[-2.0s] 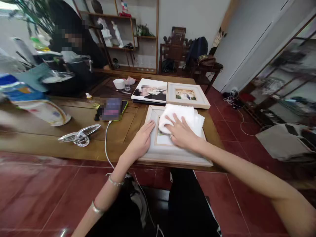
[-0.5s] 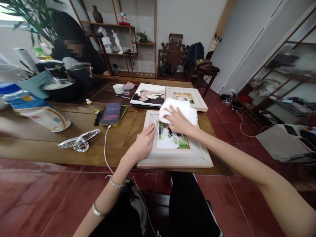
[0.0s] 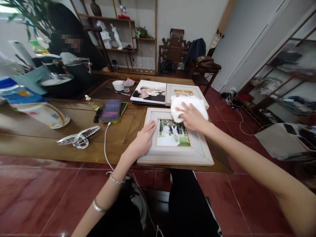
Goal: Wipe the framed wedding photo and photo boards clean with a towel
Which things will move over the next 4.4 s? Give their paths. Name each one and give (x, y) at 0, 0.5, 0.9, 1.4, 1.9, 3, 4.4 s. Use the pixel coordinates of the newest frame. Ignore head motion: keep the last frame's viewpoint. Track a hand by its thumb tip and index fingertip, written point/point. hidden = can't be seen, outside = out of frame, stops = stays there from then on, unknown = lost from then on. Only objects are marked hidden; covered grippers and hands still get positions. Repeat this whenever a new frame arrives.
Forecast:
white towel: (189, 109) (208, 122) (216, 145) (195, 112) (196, 144) (189, 116) (186, 150)
right hand: (187, 120)/(178, 119) (204, 135)/(194, 133) (214, 166)/(200, 165) (191, 123)/(183, 119) (196, 166)/(180, 158) (190, 131)/(178, 122) (187, 173)/(169, 170)

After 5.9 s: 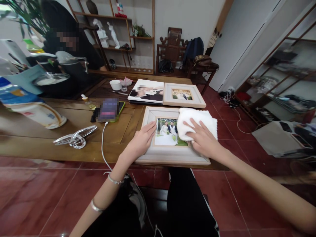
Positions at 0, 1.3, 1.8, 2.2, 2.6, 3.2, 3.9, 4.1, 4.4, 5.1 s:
white towel: (197, 124) (208, 150) (193, 113) (203, 144) (193, 119) (190, 145) (189, 137) (189, 145) (185, 116) (178, 141)
right hand: (196, 141)/(184, 136) (213, 168)/(196, 168) (191, 124)/(182, 118) (207, 160)/(193, 160) (194, 131)/(181, 125) (199, 169)/(180, 166) (192, 157)/(175, 153) (195, 171)/(175, 167) (184, 129)/(170, 123) (183, 162)/(162, 158)

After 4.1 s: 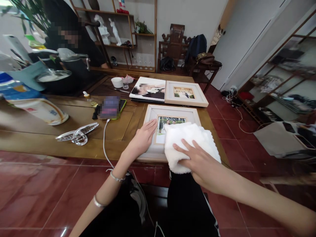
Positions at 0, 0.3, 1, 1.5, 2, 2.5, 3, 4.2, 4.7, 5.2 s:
white towel: (191, 144) (187, 114) (180, 139) (177, 119) (187, 129) (169, 116) (180, 137) (179, 110) (205, 122) (206, 133)
left hand: (154, 131)/(160, 123) (154, 131)/(159, 123) (154, 131)/(159, 123) (152, 129)/(157, 121) (155, 129)/(158, 120) (153, 127)/(151, 111) (155, 129)/(155, 116) (156, 131)/(159, 123) stops
right hand: (197, 169)/(176, 165) (186, 127)/(172, 122) (184, 160)/(164, 156) (174, 132)/(160, 128) (190, 147)/(172, 142) (161, 130)/(152, 127) (178, 157)/(166, 158) (179, 121)/(168, 122) (209, 135)/(195, 136) (208, 147)/(191, 143)

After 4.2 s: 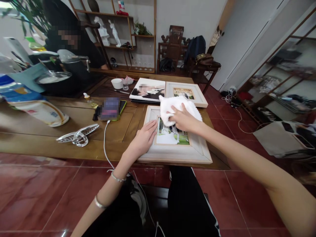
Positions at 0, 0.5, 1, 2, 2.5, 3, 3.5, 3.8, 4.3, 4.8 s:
white towel: (179, 111) (205, 123) (205, 133) (190, 146) (210, 147) (174, 145) (170, 132) (169, 116) (158, 111) (191, 110)
left hand: (156, 132)/(159, 123) (156, 131)/(159, 124) (156, 132)/(159, 124) (155, 130)/(159, 125) (155, 130)/(160, 126) (145, 124)/(154, 120) (152, 128)/(155, 118) (155, 131)/(154, 117) (158, 135)/(159, 128) (156, 133)/(158, 124)
right hand: (179, 121)/(168, 123) (208, 135)/(194, 137) (207, 147)/(191, 143) (187, 168)/(173, 164) (209, 169)/(194, 166) (165, 169)/(156, 163) (161, 150)/(154, 146) (162, 130)/(155, 127) (159, 121)/(146, 123) (193, 119)/(183, 121)

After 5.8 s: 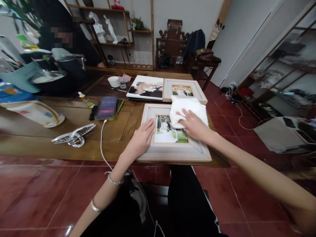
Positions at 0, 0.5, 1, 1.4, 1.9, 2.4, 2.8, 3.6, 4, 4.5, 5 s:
white towel: (188, 114) (189, 135) (185, 117) (187, 142) (182, 114) (181, 141) (177, 114) (179, 113) (170, 136) (174, 109) (191, 108)
left hand: (153, 132)/(157, 124) (153, 132)/(157, 123) (154, 132)/(156, 122) (153, 132)/(156, 123) (152, 132)/(156, 123) (151, 132)/(155, 123) (150, 133)/(156, 123) (152, 131)/(155, 121) (152, 128)/(151, 115) (155, 133)/(158, 123) (155, 132)/(157, 123)
right hand: (186, 123)/(176, 120) (190, 155)/(176, 149) (182, 132)/(172, 128) (187, 163)/(170, 156) (177, 126)/(168, 123) (180, 157)/(167, 150) (173, 127)/(162, 123) (173, 124)/(163, 119) (171, 156)/(156, 157) (167, 123)/(158, 116) (190, 118)/(181, 120)

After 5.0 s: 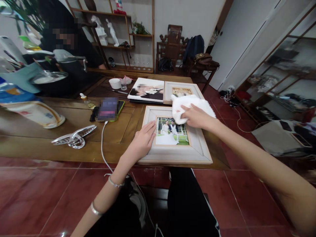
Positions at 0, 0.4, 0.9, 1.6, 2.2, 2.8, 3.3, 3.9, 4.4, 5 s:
white towel: (192, 110) (200, 114) (213, 151) (200, 120) (190, 141) (212, 141) (170, 140) (170, 108) (167, 107) (203, 118)
left hand: (156, 134)/(158, 125) (156, 131)/(158, 126) (155, 132)/(157, 125) (150, 132)/(157, 124) (152, 130)/(158, 124) (151, 132)/(159, 124) (152, 126)/(156, 119) (158, 133)/(157, 120) (158, 134)/(159, 125) (156, 133)/(157, 124)
right hand: (191, 120)/(181, 122) (202, 123)/(192, 124) (220, 170)/(201, 172) (201, 131)/(188, 129) (185, 161)/(174, 159) (216, 163)/(200, 163) (162, 163)/(152, 159) (164, 119)/(156, 117) (168, 119)/(157, 119) (204, 128)/(195, 132)

